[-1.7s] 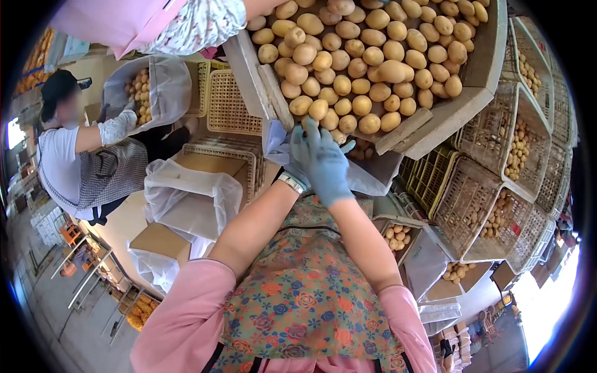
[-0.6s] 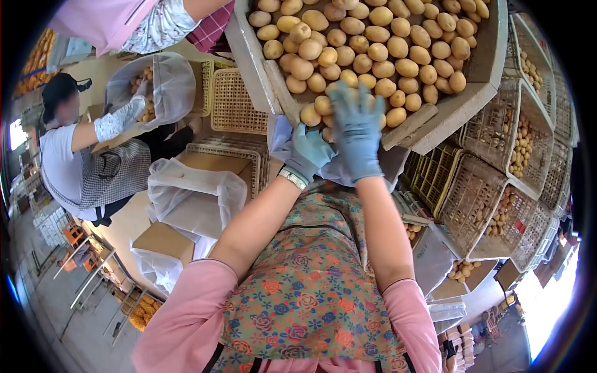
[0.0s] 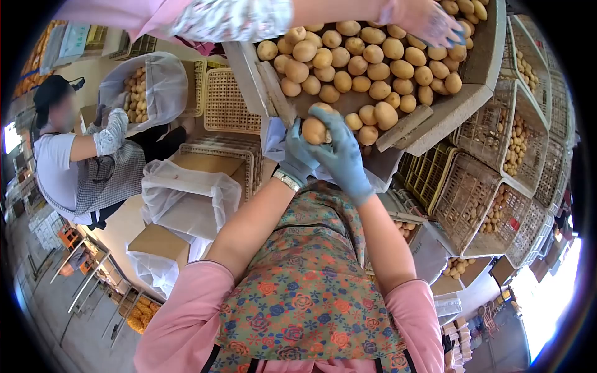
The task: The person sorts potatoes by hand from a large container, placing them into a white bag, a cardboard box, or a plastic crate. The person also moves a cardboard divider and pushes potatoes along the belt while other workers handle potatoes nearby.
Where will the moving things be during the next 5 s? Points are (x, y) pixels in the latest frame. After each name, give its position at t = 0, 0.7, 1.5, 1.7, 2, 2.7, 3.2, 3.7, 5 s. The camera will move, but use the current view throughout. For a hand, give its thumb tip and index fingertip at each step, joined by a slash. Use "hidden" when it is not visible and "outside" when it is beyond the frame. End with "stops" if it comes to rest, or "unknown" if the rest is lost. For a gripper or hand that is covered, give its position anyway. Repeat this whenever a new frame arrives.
yellow potato: (320, 112) (373, 197) (425, 317) (435, 314) hidden hidden hidden hidden hidden
yellow potato: hidden hidden hidden hidden hidden (462, 248) (461, 298) hidden hidden
left hand: (295, 119)/(321, 110) (333, 132)/(338, 114) (310, 109)/(332, 110) (312, 112)/(334, 112) (303, 107)/(324, 106) (377, 80)/(380, 56) (421, 104)/(425, 87) (310, 113)/(326, 108) (300, 117)/(332, 113)
right hand: (311, 149)/(313, 115) (394, 185)/(375, 178) (428, 317)/(431, 310) (433, 307)/(436, 309) (438, 317)/(442, 310) (458, 247)/(464, 250) (459, 302)/(462, 297) (355, 218)/(361, 200) (365, 165)/(336, 151)

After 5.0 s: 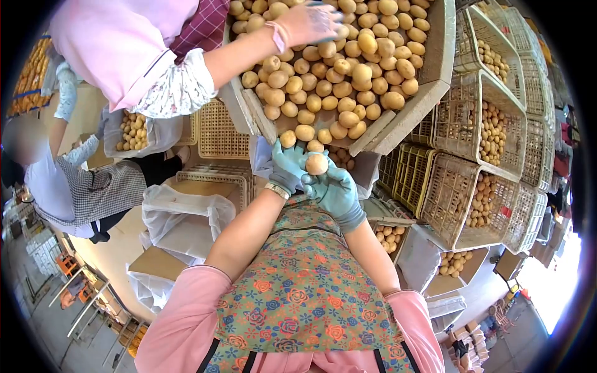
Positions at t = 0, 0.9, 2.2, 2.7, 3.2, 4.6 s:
pair of large potatoes: hidden hidden (335, 159) (346, 191) (401, 245) hidden
left hand: (281, 135)/(308, 129) (284, 132)/(306, 129) (316, 144)/(305, 129) (327, 161)/(325, 145) (327, 148)/(318, 127) (283, 131)/(305, 128)
right hand: (336, 166)/(311, 157) (325, 166)/(341, 143) (351, 147)/(329, 140) (366, 184)/(347, 172) (404, 247)/(404, 244) (365, 220)/(373, 211)

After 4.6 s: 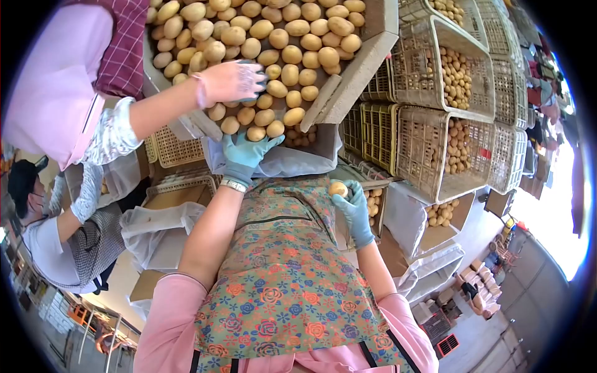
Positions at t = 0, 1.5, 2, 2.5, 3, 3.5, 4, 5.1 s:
left hand: (227, 125)/(250, 114) (247, 129)/(256, 113) (237, 116)/(257, 108) (244, 126)/(262, 108) (224, 123)/(251, 106) (223, 122)/(246, 107) (224, 121)/(250, 110) (226, 134)/(250, 121)
right hand: (334, 194)/(341, 183) (351, 208)/(353, 203) (316, 257)/(315, 257) (363, 164)/(370, 152) (316, 85)/(323, 91) (304, 112)/(306, 112) (210, 260)/(201, 243) (241, 146)/(231, 131)

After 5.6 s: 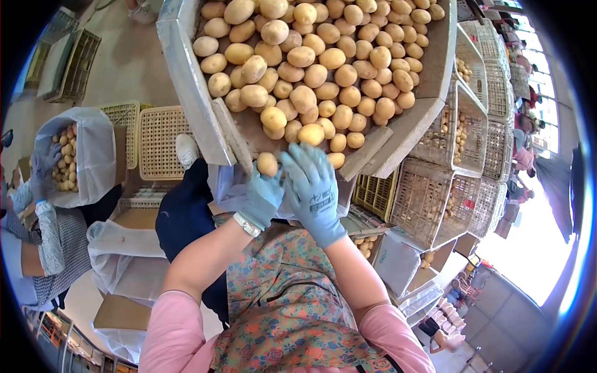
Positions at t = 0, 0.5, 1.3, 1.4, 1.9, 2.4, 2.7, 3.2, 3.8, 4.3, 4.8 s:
pair of small potatoes: hidden hidden hidden hidden hidden hidden hidden hidden (277, 89) (179, 181) hidden
left hand: (260, 159)/(278, 150) (266, 163)/(285, 149) (303, 186)/(293, 161) (300, 183)/(290, 162) (297, 179)/(288, 161) (262, 160)/(276, 153) (258, 160)/(279, 150) (259, 156)/(292, 148) (259, 155)/(289, 145) (254, 156)/(289, 147) (262, 160)/(291, 154)
right hand: (282, 179)/(276, 156) (281, 164)/(297, 128) (302, 175)/(299, 154) (302, 173)/(300, 152) (266, 166)/(270, 149) (317, 165)/(318, 150) (279, 159)/(265, 135) (291, 107)/(294, 94) (269, 103)/(264, 87) (176, 143)/(160, 150) (154, 194)/(139, 171)

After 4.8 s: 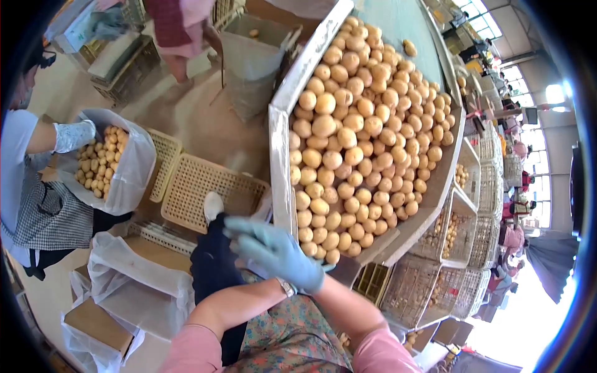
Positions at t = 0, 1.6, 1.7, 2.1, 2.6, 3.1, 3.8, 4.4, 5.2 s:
pair of potatoes: hidden hidden hidden hidden hidden hidden (338, 221) (357, 286) hidden
left hand: (298, 239)/(320, 239) (298, 242)/(313, 237) (301, 244)/(317, 240) (301, 235)/(320, 231) (300, 235)/(322, 232) (297, 236)/(321, 234) (299, 234)/(322, 231) (304, 237)/(325, 234) (329, 270)/(339, 249)
right hand: (247, 244)/(236, 222) (319, 263)/(316, 251) (328, 262)/(327, 248) (336, 245)/(338, 229) (380, 238)/(376, 226) (348, 232)/(350, 219) (331, 224)/(345, 211) (377, 283)/(363, 265) (362, 264)/(373, 251)

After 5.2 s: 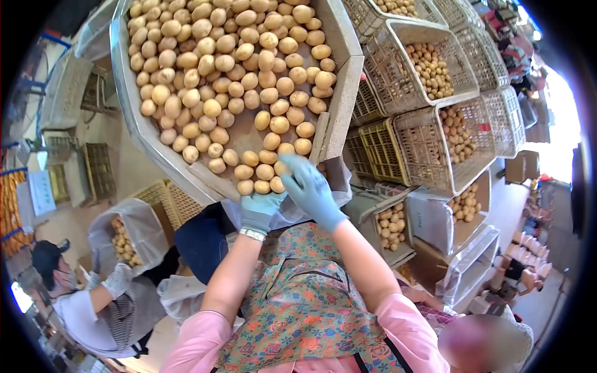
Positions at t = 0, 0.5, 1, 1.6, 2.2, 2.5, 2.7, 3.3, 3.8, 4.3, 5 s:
yellow potato: hidden hidden (343, 239) (352, 200) hidden hidden hidden hidden hidden hidden hidden
left hand: (288, 196)/(282, 172) (268, 191)/(275, 177) (261, 180)/(276, 170) (251, 174)/(266, 165) (257, 171)/(272, 168) (265, 194)/(276, 186) (266, 200)/(265, 194) (276, 199)/(280, 185) (267, 194)/(272, 177) (275, 198)/(268, 181) (254, 182)/(270, 172)
right hand: (287, 180)/(291, 159) (273, 140)/(270, 127) (349, 233)/(343, 231) (362, 197)/(356, 192) (390, 200)/(386, 191) (273, 201)/(269, 191) (268, 213)/(264, 203) (240, 201)/(241, 186) (264, 164)/(264, 146) (240, 187)/(231, 168) (215, 169)/(215, 154)

